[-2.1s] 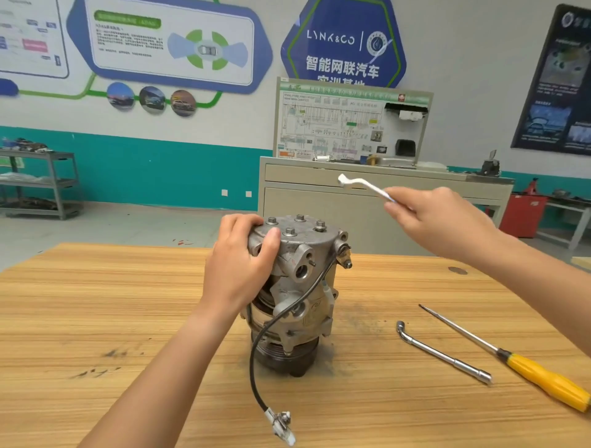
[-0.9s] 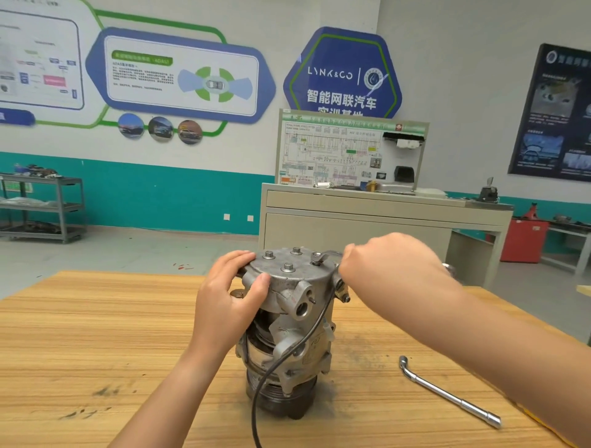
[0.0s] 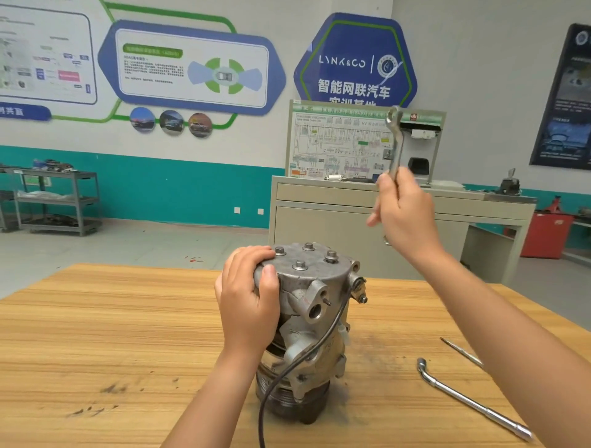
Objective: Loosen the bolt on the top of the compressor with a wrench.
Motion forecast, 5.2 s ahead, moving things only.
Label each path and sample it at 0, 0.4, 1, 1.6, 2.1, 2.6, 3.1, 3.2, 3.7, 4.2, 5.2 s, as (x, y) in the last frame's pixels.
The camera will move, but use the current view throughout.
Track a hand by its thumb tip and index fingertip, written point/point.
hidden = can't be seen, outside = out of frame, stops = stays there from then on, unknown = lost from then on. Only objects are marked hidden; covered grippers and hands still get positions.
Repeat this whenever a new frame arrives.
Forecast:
silver offset ring wrench: (393, 171) (394, 259) (396, 248) (396, 244) (396, 249) (369, 188) (387, 252) (387, 249) (396, 246) (397, 246) (396, 256)
right hand: (380, 173)/(375, 189) (387, 247)/(387, 257) (407, 246)/(389, 258) (400, 240)/(390, 252) (383, 251)/(396, 257) (348, 180)/(344, 174) (379, 252)/(360, 232) (386, 244)/(358, 223) (409, 235)/(362, 217) (397, 256)/(391, 242) (381, 250)/(388, 255)

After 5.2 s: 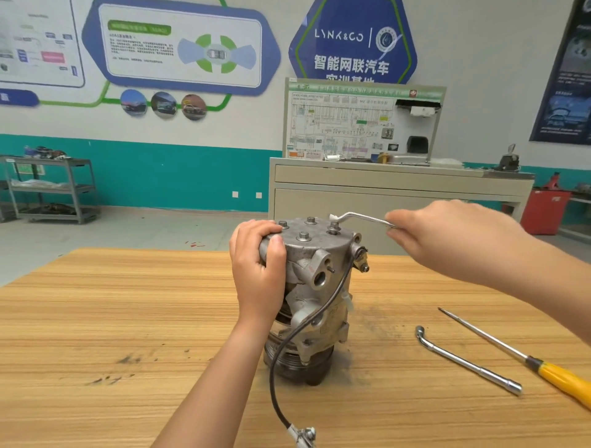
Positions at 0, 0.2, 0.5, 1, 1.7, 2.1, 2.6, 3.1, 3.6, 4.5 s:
silver offset ring wrench: (397, 225) (398, 218) (395, 231) (396, 221) (396, 218) (396, 220) (397, 220) (353, 204) (386, 170) (398, 226)
right hand: (383, 219)/(389, 225) (409, 211)/(385, 211) (404, 217)/(371, 212) (417, 209)/(386, 211) (419, 206)/(388, 212) (397, 212)/(374, 207) (409, 209)/(388, 217) (352, 202)/(346, 190) (376, 177)/(369, 165) (437, 240)/(403, 213)

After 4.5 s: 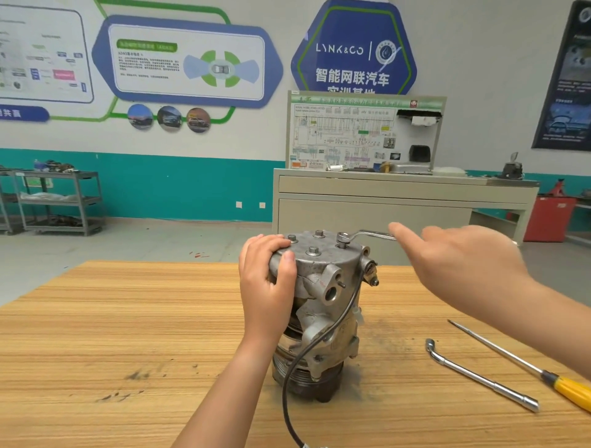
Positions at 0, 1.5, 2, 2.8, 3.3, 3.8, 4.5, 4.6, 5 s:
silver offset ring wrench: (406, 239) (407, 248) (318, 215) (400, 243) (403, 228) (377, 178) (406, 239) (406, 247) (365, 220)
right hand: (447, 254)/(411, 226) (407, 245)/(392, 246) (305, 216)/(294, 205) (394, 232)/(371, 226) (405, 233)/(399, 220) (369, 180)/(367, 185) (421, 236)/(389, 222) (424, 244)/(384, 207) (363, 221)/(358, 209)

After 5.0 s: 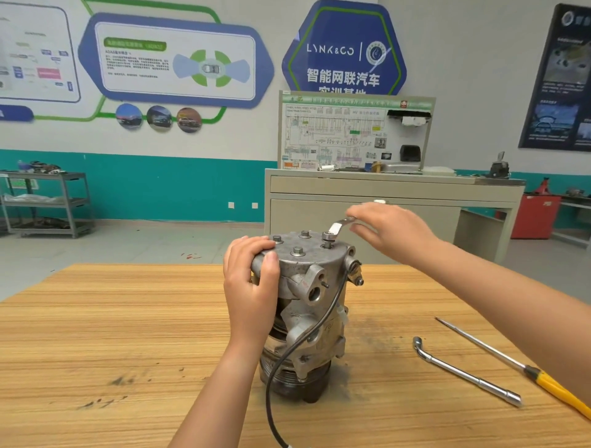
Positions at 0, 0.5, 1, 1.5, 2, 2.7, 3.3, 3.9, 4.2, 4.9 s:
silver offset ring wrench: (352, 219) (386, 168) (385, 239) (392, 241) (386, 226) (382, 199) (388, 239) (310, 211) (382, 184) (392, 257)
right hand: (349, 221)/(345, 209) (376, 167)/(375, 182) (382, 229)/(367, 230) (397, 241)/(370, 235) (380, 230)/(380, 223) (369, 201)/(361, 192) (388, 243)/(361, 224) (314, 208)/(292, 199) (377, 189)/(374, 188) (394, 253)/(365, 216)

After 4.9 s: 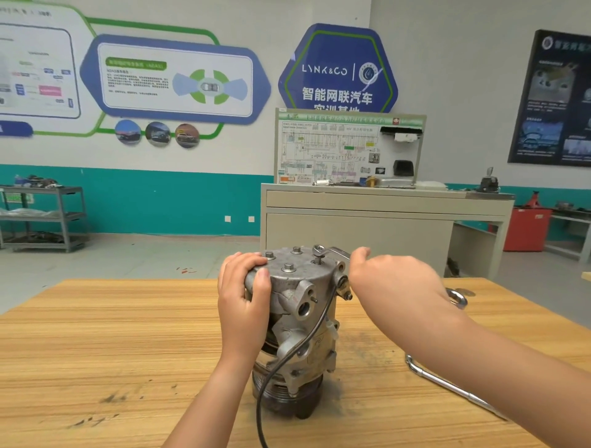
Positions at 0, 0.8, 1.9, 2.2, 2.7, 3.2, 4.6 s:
silver offset ring wrench: (379, 272) (347, 233) (374, 254) (372, 265) (319, 233) (378, 223) (380, 205)
right hand: (380, 270)/(353, 234) (343, 233)/(341, 229) (376, 246)/(352, 240) (370, 260)/(343, 228) (315, 225)/(306, 219) (368, 224)/(363, 216) (373, 210)/(361, 196)

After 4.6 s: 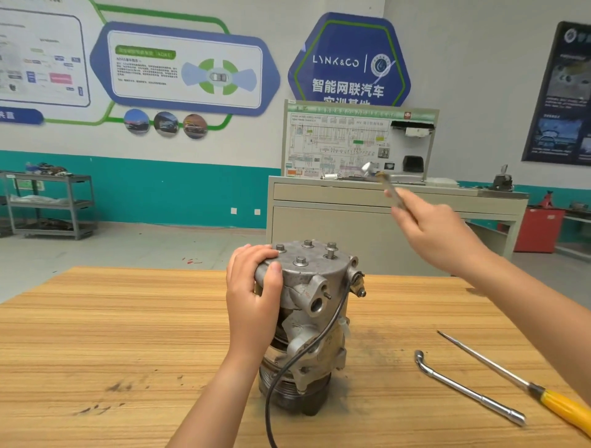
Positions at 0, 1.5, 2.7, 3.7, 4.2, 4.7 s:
silver offset ring wrench: (397, 199) (344, 198) (370, 273) (394, 256) (412, 271) (420, 259)
gray metal compressor with cable: (302, 324) (302, 324) (302, 324) (315, 328) stops
dark hex bolt: (331, 250) (331, 250) (136, 374) (163, 377) stops
left hand: (273, 264)/(283, 254) (273, 263)/(282, 255) (142, 377)/(144, 376) (295, 271)/(296, 265) (277, 261)/(296, 260) (296, 270)/(308, 264)
right hand: (390, 203)/(377, 188) (337, 196)/(331, 190) (349, 259)/(348, 242) (379, 251)/(368, 251) (384, 260)/(388, 264) (379, 256)/(406, 270)

